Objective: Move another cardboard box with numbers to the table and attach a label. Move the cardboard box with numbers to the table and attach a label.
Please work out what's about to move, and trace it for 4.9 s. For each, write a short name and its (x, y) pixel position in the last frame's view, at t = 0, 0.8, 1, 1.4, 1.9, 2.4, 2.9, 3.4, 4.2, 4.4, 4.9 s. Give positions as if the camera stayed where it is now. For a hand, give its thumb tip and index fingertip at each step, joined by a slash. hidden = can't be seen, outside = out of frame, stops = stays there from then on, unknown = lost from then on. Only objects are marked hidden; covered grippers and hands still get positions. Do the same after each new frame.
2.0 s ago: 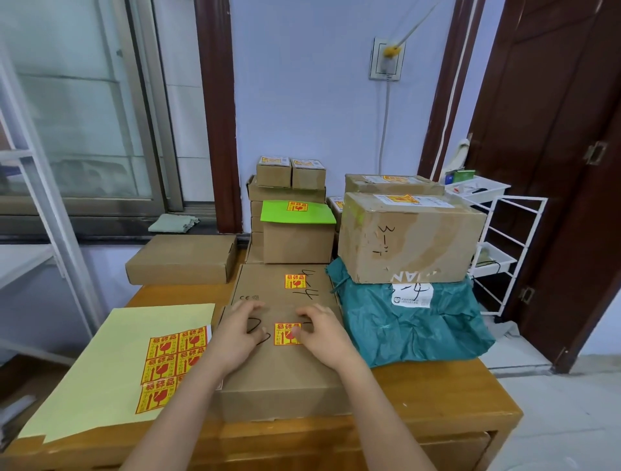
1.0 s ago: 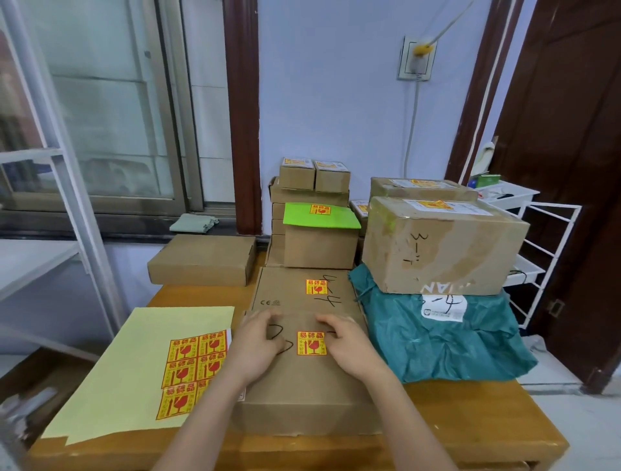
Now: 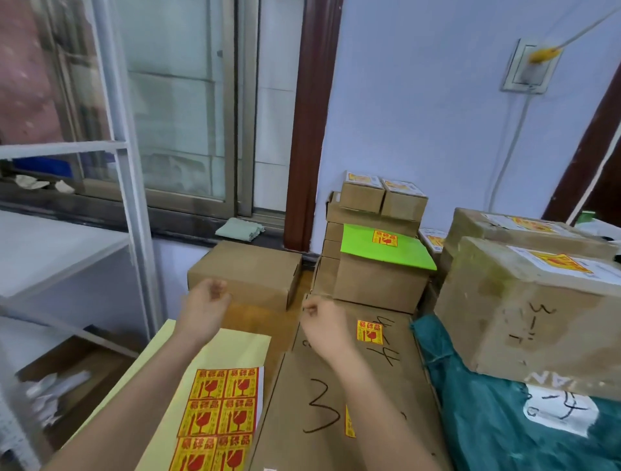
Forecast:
plain flat cardboard box: (246, 273) (249, 269) (248, 269) (238, 256) (253, 273) (287, 318) (298, 294) (279, 298) (343, 305) (344, 320) (359, 398)
left hand: (226, 289)/(224, 281) (215, 269)/(198, 251) (218, 267)/(202, 252) (191, 250)/(175, 243) (190, 260)/(190, 265) (206, 291)/(204, 294) (222, 269)/(213, 274) (194, 278)/(190, 282) (270, 280)/(262, 281) (265, 294)/(258, 295) (259, 342)/(256, 340)
right hand: (308, 311)/(300, 301) (272, 285)/(291, 267) (270, 282)/(290, 265) (270, 271)/(282, 252) (315, 285)/(332, 262) (373, 328)/(378, 297) (374, 298)/(382, 272) (360, 296)/(364, 269) (416, 309)/(427, 287) (421, 323)/(428, 299) (460, 407)/(460, 373)

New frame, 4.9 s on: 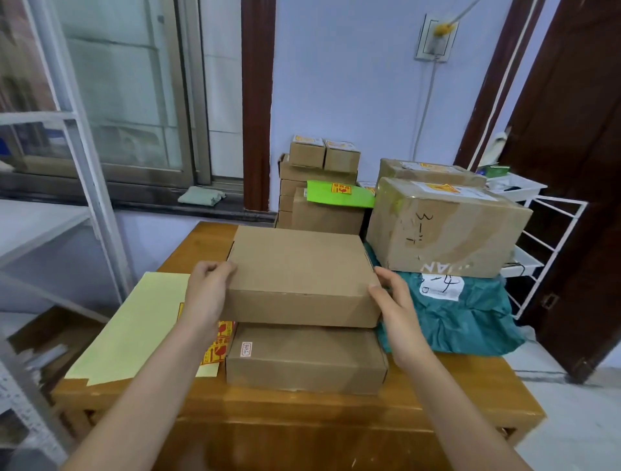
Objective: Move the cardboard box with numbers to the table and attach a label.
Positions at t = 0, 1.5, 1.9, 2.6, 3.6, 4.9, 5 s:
plain flat cardboard box: (300, 274) (310, 312) stops
yellow and red fragile sticker: hidden hidden hidden (174, 354) (272, 261) (314, 279) (314, 279)
left hand: (229, 259)/(227, 262) (176, 342)/(175, 325) (179, 353)/(179, 330) (164, 345)/(168, 343) (263, 242)/(266, 255) (309, 265)/(310, 272) (308, 265)/(310, 273)
right hand: (370, 282)/(371, 263) (199, 329)/(191, 324) (186, 366)/(191, 324) (178, 366)/(194, 324) (309, 242)/(302, 231) (322, 268)/(323, 279) (321, 270)/(324, 278)

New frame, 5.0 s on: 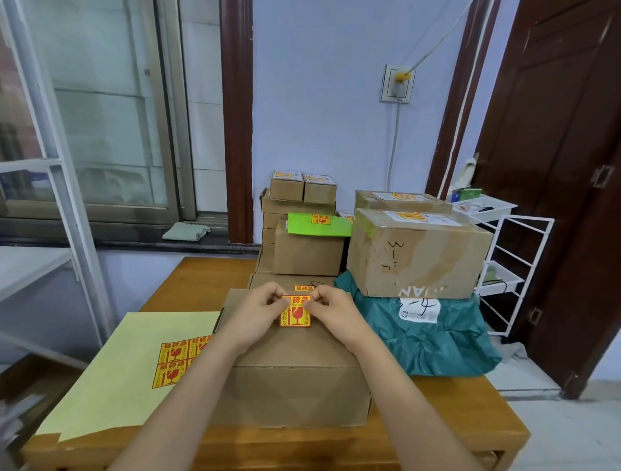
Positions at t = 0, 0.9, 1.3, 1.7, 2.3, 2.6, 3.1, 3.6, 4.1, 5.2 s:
plain flat cardboard box: (294, 344) (294, 344) (294, 344) (294, 344) (294, 344) (294, 344) (294, 344) (294, 344) (290, 344) (241, 274)
yellow and red fragile sticker: (295, 311) (295, 316) (294, 315) (295, 313) (293, 315) (292, 314) (295, 317) (293, 313) (213, 247) (213, 247)
left hand: (289, 297)/(291, 305) (296, 316)/(290, 309) (297, 321)/(290, 311) (296, 323)/(292, 309) (293, 318)/(286, 302) (292, 315)/(285, 301) (282, 311)/(284, 300) (289, 328)/(290, 298) (240, 312)/(235, 289) (168, 268)/(165, 257)
right hand: (302, 301)/(305, 309) (298, 312)/(307, 316) (296, 318)/(306, 318) (295, 319)/(304, 314) (294, 318)/(302, 308) (290, 315)/(302, 307) (302, 311)/(302, 305) (291, 319)/(298, 299) (354, 313)/(340, 291) (308, 275)/(323, 249)

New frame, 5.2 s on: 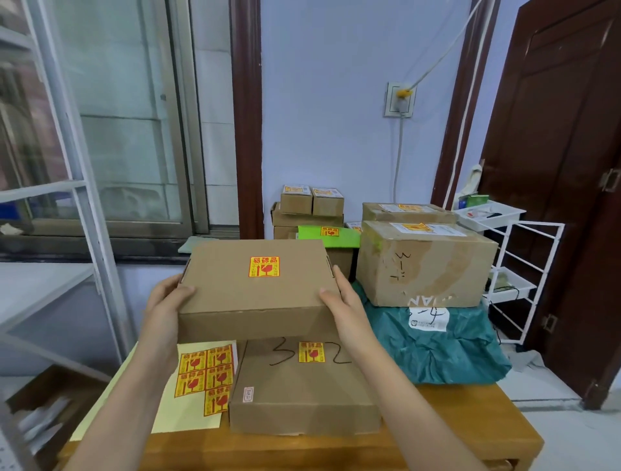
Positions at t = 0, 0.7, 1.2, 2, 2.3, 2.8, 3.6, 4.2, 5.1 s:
plain flat cardboard box: (258, 287) (208, 251) (199, 249) (220, 272) (222, 272) (223, 271) (224, 269) (225, 277) (225, 277)
left hand: (191, 282)/(187, 272) (149, 250)/(148, 244) (158, 247)/(147, 250) (186, 273)/(171, 275) (202, 281)/(188, 284) (217, 282)/(206, 283) (218, 290)/(209, 279) (258, 312)/(247, 301) (269, 356)/(250, 332)
right hand: (319, 287)/(333, 262) (251, 257)/(262, 238) (240, 258)/(245, 247) (238, 279)/(245, 274) (232, 278)/(233, 282) (235, 280)/(238, 282) (230, 283)/(240, 286) (284, 314)/(283, 302) (340, 364)/(344, 346)

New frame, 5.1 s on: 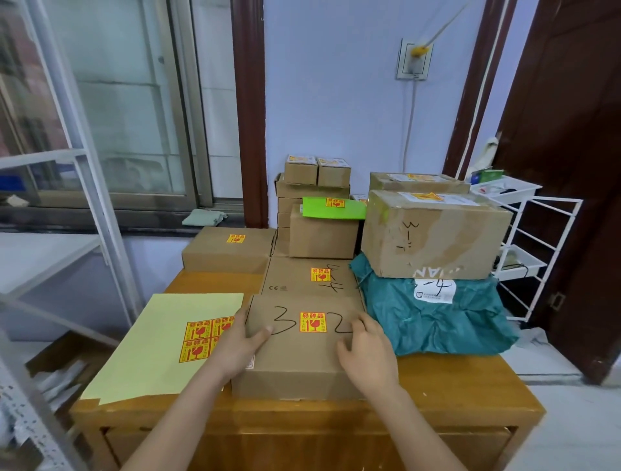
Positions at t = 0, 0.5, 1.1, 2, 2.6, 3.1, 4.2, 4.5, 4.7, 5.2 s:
cardboard box marked 3-2: (306, 345) (305, 354) (293, 327) (230, 260) (213, 213) (212, 221) (220, 235) (221, 234) (225, 232) (227, 231)
left hand: (272, 324)/(253, 301) (254, 335)/(244, 331) (228, 306)/(242, 301) (165, 255)/(170, 254) (152, 207)/(156, 211) (161, 217)/(165, 220) (182, 228)/(171, 231) (190, 237)/(168, 234) (199, 238)/(175, 232) (205, 240)/(176, 230)
right hand: (343, 333)/(348, 316) (365, 349)/(372, 327) (362, 320)/(369, 297) (294, 245)/(301, 226) (261, 210)/(265, 188) (249, 214)/(260, 198) (244, 244)/(257, 223) (250, 248)/(264, 229) (255, 246)/(267, 231) (256, 242)/(267, 230)

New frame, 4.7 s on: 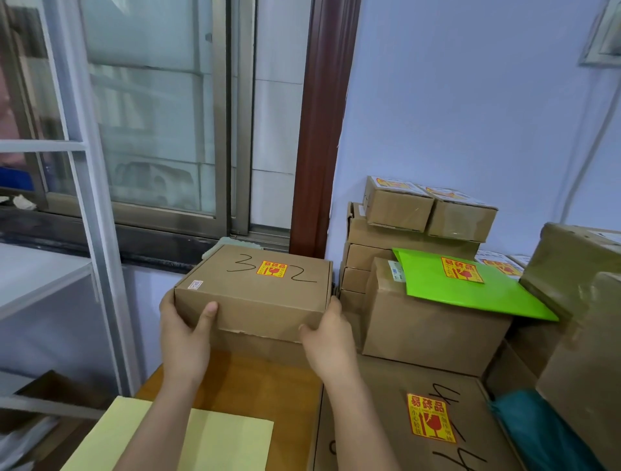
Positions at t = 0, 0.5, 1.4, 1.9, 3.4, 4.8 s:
cardboard box marked 3-2: (258, 288) (260, 288) (262, 287) (264, 287) (266, 300) (266, 300)
cardboard box marked 4-4: (412, 418) (412, 418) (412, 418) (412, 418) (398, 423) (392, 452)
left hand: (213, 299)/(178, 283) (223, 303)/(181, 278) (227, 308)/(186, 281) (228, 308)/(185, 281) (386, 458)/(347, 406) outside/(304, 446)
right hand: (304, 325)/(325, 296) (307, 318)/(326, 294) (309, 316)/(328, 295) (310, 318)/(330, 296) outside/(488, 454) outside

